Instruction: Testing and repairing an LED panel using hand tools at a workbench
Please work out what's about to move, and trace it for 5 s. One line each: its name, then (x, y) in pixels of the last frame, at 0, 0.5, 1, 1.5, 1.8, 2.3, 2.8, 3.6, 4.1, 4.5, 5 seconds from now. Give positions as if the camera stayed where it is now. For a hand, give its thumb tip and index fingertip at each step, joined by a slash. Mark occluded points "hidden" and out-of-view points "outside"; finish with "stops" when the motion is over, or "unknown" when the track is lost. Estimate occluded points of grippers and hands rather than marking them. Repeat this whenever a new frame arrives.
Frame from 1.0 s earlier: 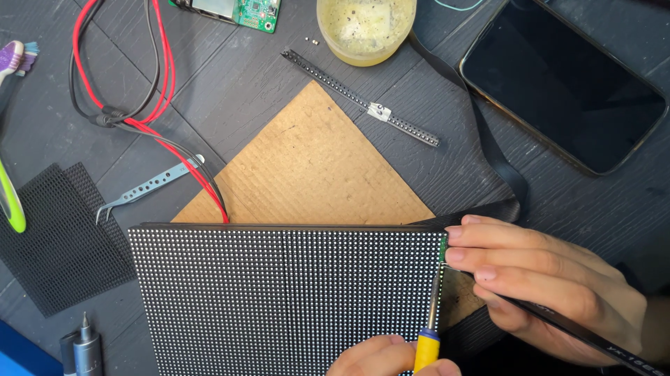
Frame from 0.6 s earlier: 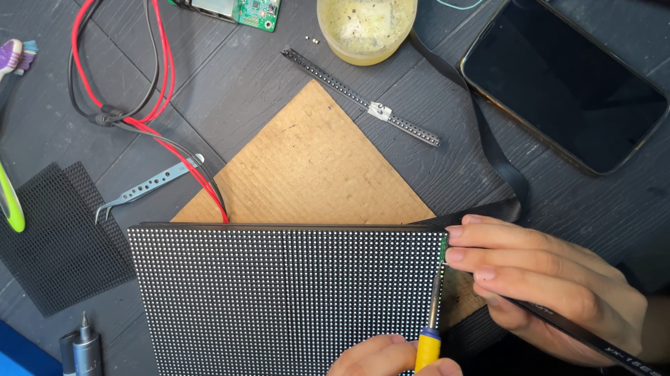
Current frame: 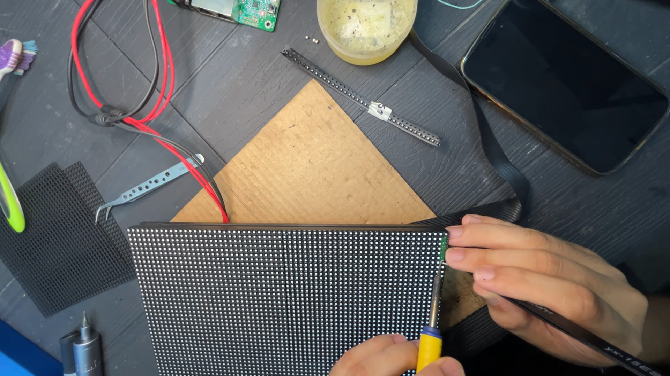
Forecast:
left hand: (448, 349)/(448, 357) (447, 348)/(448, 365) (448, 349)/(449, 360) (449, 349)/(450, 357) (444, 353)/(448, 362) (436, 363)/(445, 363) (443, 358)/(447, 359) stops

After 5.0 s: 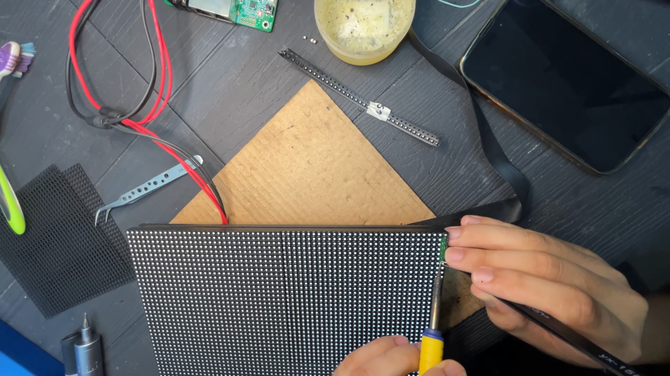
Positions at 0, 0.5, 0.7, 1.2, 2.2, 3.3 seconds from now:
left hand: (446, 356)/(451, 359) (435, 360)/(447, 361) (439, 357)/(444, 360) (435, 355)/(434, 366) (445, 358)/(449, 358) (437, 363)/(445, 362)

